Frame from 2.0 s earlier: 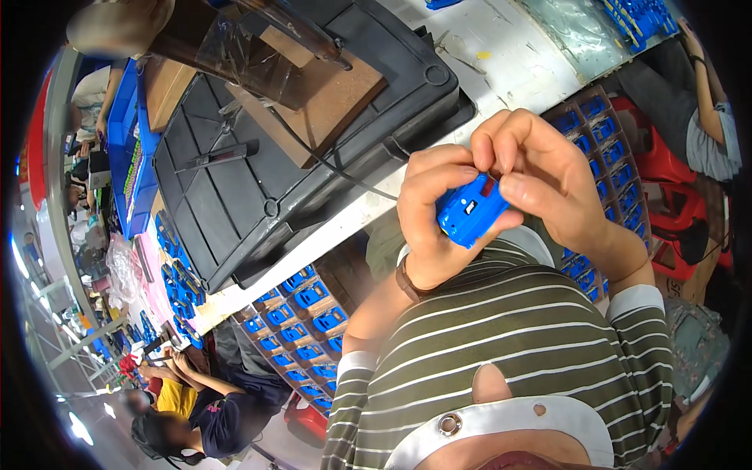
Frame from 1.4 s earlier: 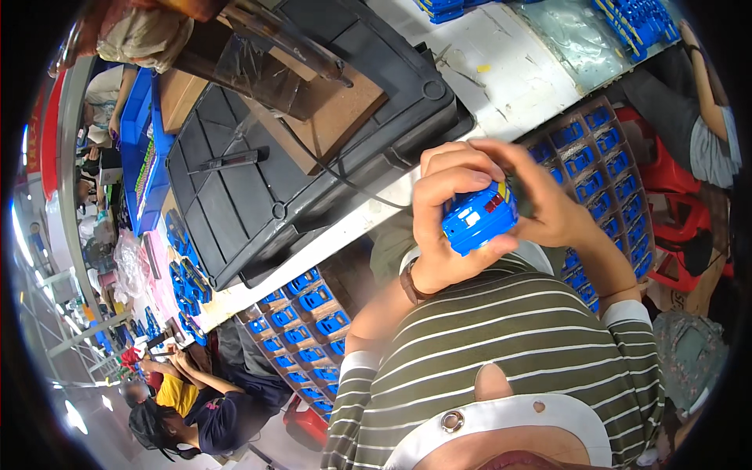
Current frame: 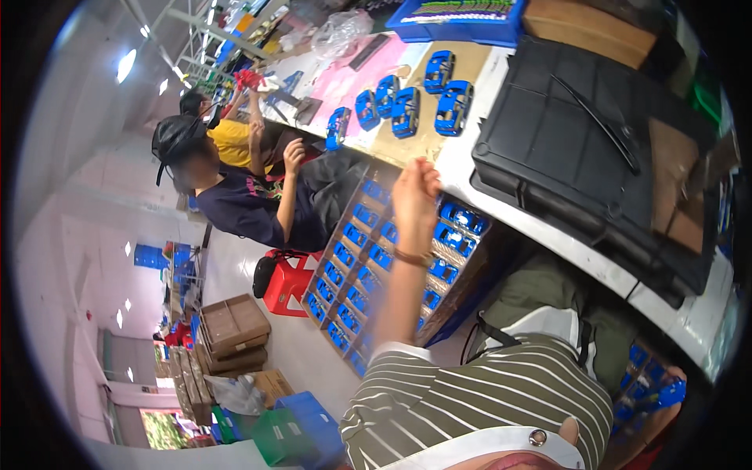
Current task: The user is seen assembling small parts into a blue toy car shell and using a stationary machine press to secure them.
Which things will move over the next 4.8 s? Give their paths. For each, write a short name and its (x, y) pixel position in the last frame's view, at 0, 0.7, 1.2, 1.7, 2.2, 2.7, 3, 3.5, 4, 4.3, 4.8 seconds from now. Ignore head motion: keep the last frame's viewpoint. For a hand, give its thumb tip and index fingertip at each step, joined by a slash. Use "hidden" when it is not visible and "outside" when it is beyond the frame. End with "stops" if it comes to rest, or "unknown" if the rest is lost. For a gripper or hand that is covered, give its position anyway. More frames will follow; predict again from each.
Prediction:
blue toy car shell: (670, 394) hidden (637, 358) (629, 341) (618, 329) (619, 330) (621, 328) (618, 327) (623, 324) stops
handful of small red plastic parts: hidden hidden hidden hidden hidden hidden hidden (723, 159) (722, 196) (720, 219) (711, 260)
left hand: (414, 161)/(423, 159) (331, 108)/(338, 101) (613, 396)/(666, 326) (633, 349)/(644, 341) (623, 342)/(635, 333) (627, 338)/(634, 330) (630, 334)/(635, 326) (628, 332)/(635, 324) (634, 328)/(640, 321) stops
right hand: (665, 371)/(665, 360) (694, 371)/(699, 360) (640, 368)/(655, 349) unknown

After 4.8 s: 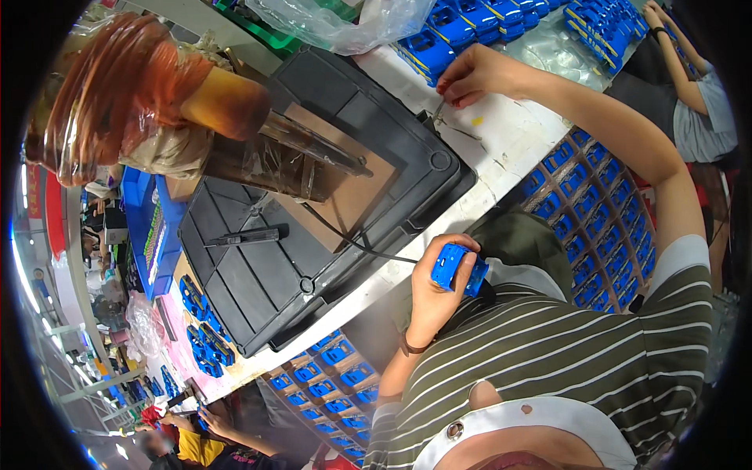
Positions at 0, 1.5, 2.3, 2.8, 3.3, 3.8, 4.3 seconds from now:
blue toy car shell: (459, 270) (459, 269) (509, 256) (502, 256) (499, 258) (495, 272) (482, 283)
small red taillight piece: hidden hidden (531, 134) (532, 187) (514, 239) (502, 255) (488, 261)
left hand: (474, 255)/(469, 243) (471, 253)/(463, 241) (544, 265)/(516, 222) (539, 271)/(506, 221) (526, 250)/(497, 228) (523, 261)/(490, 242) (508, 266)/(485, 253)
right hand: (449, 96)/(443, 93) (522, 54)/(514, 46) (540, 125)/(528, 129) (543, 183)/(527, 185) (527, 234)/(516, 231) (508, 252)/(511, 244) (516, 247)/(507, 234)

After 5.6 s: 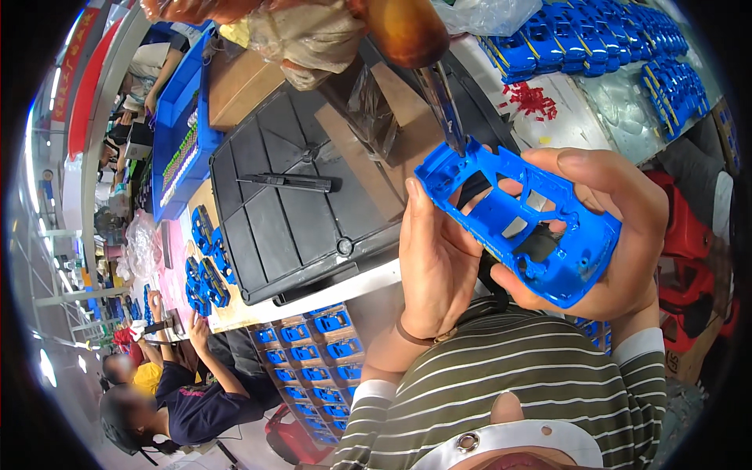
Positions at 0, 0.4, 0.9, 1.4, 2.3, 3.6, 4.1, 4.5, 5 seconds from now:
blue toy car shell: (517, 221) (520, 226) (522, 229) (520, 231) (516, 232) (515, 237) (522, 226) (535, 295) (198, 337)
left hand: (410, 183)/(462, 155) (403, 187)/(459, 153) (395, 190)/(450, 152) (397, 203)/(445, 158) (386, 204)/(442, 156) (393, 187)/(446, 147) (429, 184)/(475, 158) (442, 227)/(515, 250) (205, 355)/(197, 351)
right hand: (500, 273)/(570, 153) (513, 284)/(553, 137) (524, 285)/(560, 140) (522, 288)/(567, 145) (513, 295)/(557, 156) (511, 300)/(589, 157) (515, 276)/(550, 176) (549, 333)/(571, 324) (546, 343)/(568, 304)

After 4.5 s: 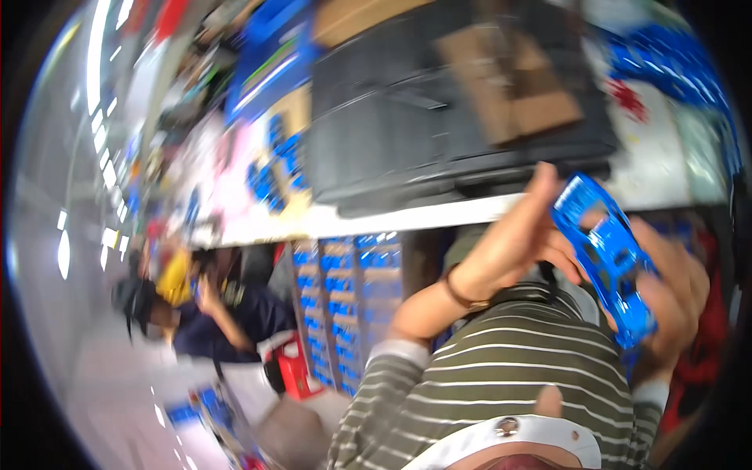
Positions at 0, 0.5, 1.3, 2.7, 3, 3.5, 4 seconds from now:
blue toy car shell: (604, 256) (241, 237) (252, 201) hidden hidden hidden hidden
blue toy car shell: hidden hidden (724, 143) (548, 249) (552, 249) (567, 246) (567, 256)
small red taillight piece: hidden hidden hidden hidden (649, 99) (629, 214) (622, 221)
left hand: (538, 165)/(592, 211) (243, 255)/(236, 251) (228, 229)/(223, 219) (618, 258)/(613, 198) (621, 248)/(610, 198) (621, 241)/(611, 196) (621, 249)/(615, 201)
right hand: (614, 290)/(643, 269) (604, 307)/(636, 261) unknown

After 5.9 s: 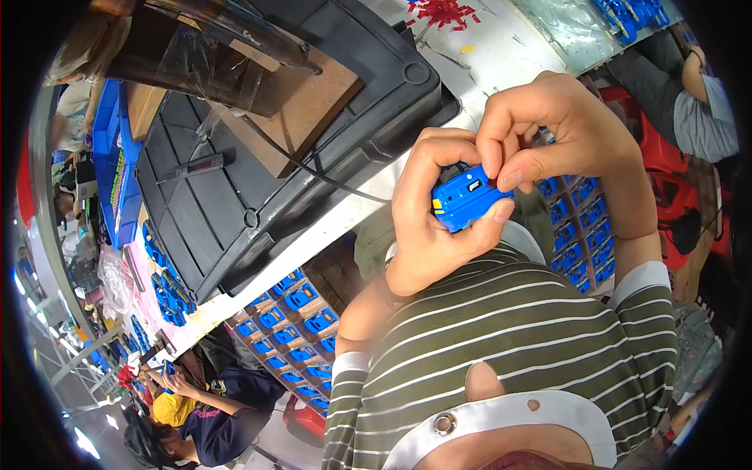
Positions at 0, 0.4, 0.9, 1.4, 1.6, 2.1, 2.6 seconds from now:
left hand: (507, 204)/(477, 155) (503, 213)/(476, 157) (501, 202)/(467, 158) (506, 201)/(469, 157) (507, 205)/(471, 159) (506, 212)/(473, 160) (506, 220)/(463, 166)
right hand: (498, 182)/(489, 172) (502, 181)/(492, 169) (485, 172)/(486, 156) (495, 176)/(490, 162) (501, 176)/(489, 171) (509, 187)/(485, 178) (498, 188)/(482, 184)

